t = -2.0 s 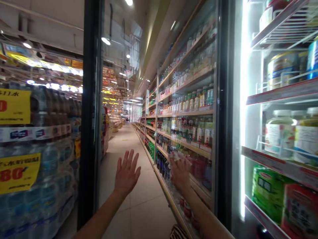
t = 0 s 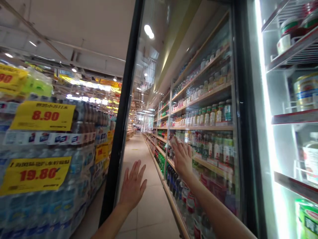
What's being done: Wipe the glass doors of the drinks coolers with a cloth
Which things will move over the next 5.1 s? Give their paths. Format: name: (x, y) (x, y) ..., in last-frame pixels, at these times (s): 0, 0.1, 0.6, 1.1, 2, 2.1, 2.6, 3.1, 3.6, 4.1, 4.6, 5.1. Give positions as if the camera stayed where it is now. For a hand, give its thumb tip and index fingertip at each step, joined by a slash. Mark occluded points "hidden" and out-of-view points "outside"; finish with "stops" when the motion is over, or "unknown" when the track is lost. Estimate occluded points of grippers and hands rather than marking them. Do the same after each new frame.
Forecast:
crumpled beige cloth: (178, 145) (174, 148) (150, 144) (136, 117) (157, 135) (155, 138) (177, 119) (192, 123) (197, 130) (225, 134) (184, 139) (160, 129)
left hand: (144, 178)/(146, 166) (141, 177)/(142, 164) (138, 185)/(141, 171) (136, 184)/(141, 170) (136, 150)/(134, 137) (138, 147)/(137, 134) (156, 133)/(153, 122) (166, 135)/(165, 123) (168, 134)/(166, 123) (168, 139)/(166, 127) (180, 144)/(182, 134) (162, 133)/(164, 126)
right hand: (175, 161)/(170, 150) (171, 161)/(165, 151) (153, 150)/(145, 141) (135, 130)/(128, 121) (160, 141)/(151, 133) (160, 143)/(151, 136) (175, 130)/(171, 120) (195, 131)/(193, 121) (199, 137)/(196, 127) (215, 138)/(217, 129) (191, 142)/(191, 130) (201, 147)/(204, 136)

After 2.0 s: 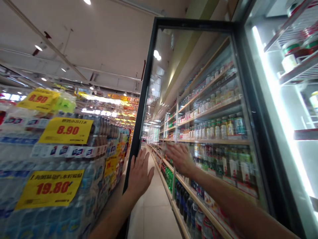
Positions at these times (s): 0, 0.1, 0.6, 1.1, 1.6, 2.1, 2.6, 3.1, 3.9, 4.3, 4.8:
crumpled beige cloth: (170, 150) (168, 153) (189, 133) (205, 138) (210, 144) (241, 149) (198, 154) (173, 144) (166, 155) (182, 172) (167, 157)
left hand: (151, 166)/(149, 152) (153, 163)/(152, 149) (169, 148)/(166, 137) (179, 150)/(177, 137) (181, 149)/(178, 137) (181, 154)/(179, 142) (195, 160)/(196, 149) (176, 148)/(177, 141) (164, 163)/(165, 151) (177, 174)/(179, 162) (169, 166)/(169, 154)
right hand: (174, 156)/(165, 148) (174, 158)/(165, 151) (188, 145)/(183, 135) (209, 146)/(205, 135) (213, 153)/(209, 142) (231, 154)/(231, 143) (207, 158)/(204, 145) (216, 163)/(219, 152) (216, 164)/(218, 153) (216, 166)/(219, 154) (213, 167)/(214, 155)

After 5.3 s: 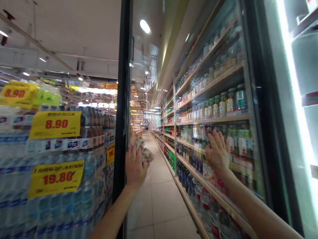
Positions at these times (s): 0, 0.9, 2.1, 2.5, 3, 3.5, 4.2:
crumpled beige cloth: (143, 152) (173, 147) (156, 133) (146, 150) (159, 155) (191, 161) (187, 145)
left hand: (149, 162)/(148, 149) (171, 154)/(173, 141) (161, 144)/(160, 133) (151, 161)/(151, 149) (156, 161)/(158, 149) (185, 163)/(189, 152) (183, 146)/(187, 135)

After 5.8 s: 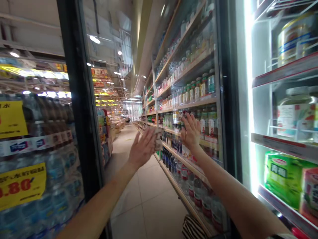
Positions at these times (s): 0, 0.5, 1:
crumpled beige cloth: (156, 139) (130, 123) (148, 151)
left hand: (151, 142)/(155, 131) (139, 134)/(139, 122) (141, 154)/(144, 142)

